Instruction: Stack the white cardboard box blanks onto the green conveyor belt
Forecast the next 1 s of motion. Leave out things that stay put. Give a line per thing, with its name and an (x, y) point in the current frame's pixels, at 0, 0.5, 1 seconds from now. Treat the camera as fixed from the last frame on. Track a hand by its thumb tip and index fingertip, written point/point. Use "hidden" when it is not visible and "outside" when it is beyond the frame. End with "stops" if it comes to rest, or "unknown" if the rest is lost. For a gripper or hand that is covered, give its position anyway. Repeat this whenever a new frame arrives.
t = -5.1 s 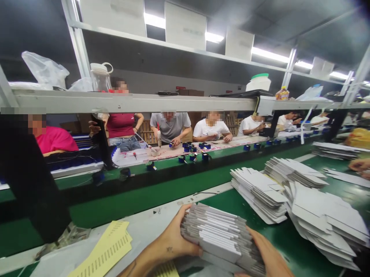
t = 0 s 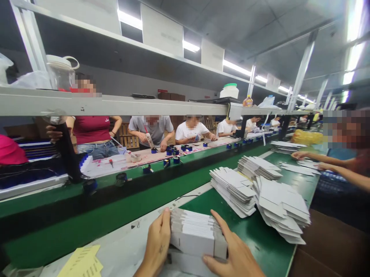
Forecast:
stack of white box blanks: (197, 235) (193, 242) (192, 239)
left hand: (173, 207)/(177, 222) (181, 240)/(179, 215) unknown
right hand: (213, 256)/(213, 214) (210, 267)/(210, 231) (208, 270)/(210, 231)

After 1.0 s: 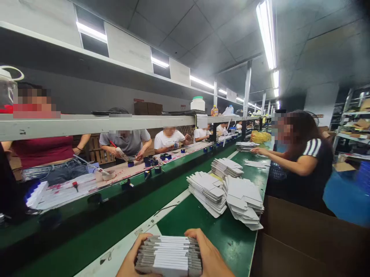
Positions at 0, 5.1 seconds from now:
stack of white box blanks: (169, 256) (204, 229)
right hand: outside/(186, 241) (223, 246)/(196, 207)

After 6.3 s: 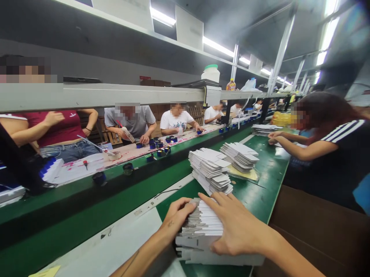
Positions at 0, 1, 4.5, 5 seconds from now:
stack of white box blanks: (207, 229) (205, 228) (266, 153) (266, 153)
left hand: (194, 201)/(196, 204) (199, 246)/(191, 199) unknown
right hand: (217, 246)/(199, 194) (226, 258)/(201, 193) (259, 156)/(270, 151) (242, 165)/(250, 161)

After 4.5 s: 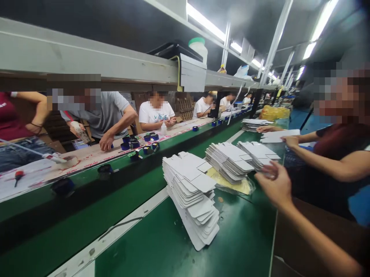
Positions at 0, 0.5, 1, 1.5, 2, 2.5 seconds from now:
plastic bag of yellow label sheets: (230, 183) (230, 183) (230, 183) (224, 178) (238, 195) (261, 232)
right hand: (255, 164)/(268, 157) (232, 175)/(243, 169) (236, 176)/(242, 172) (237, 175)/(243, 171) unknown

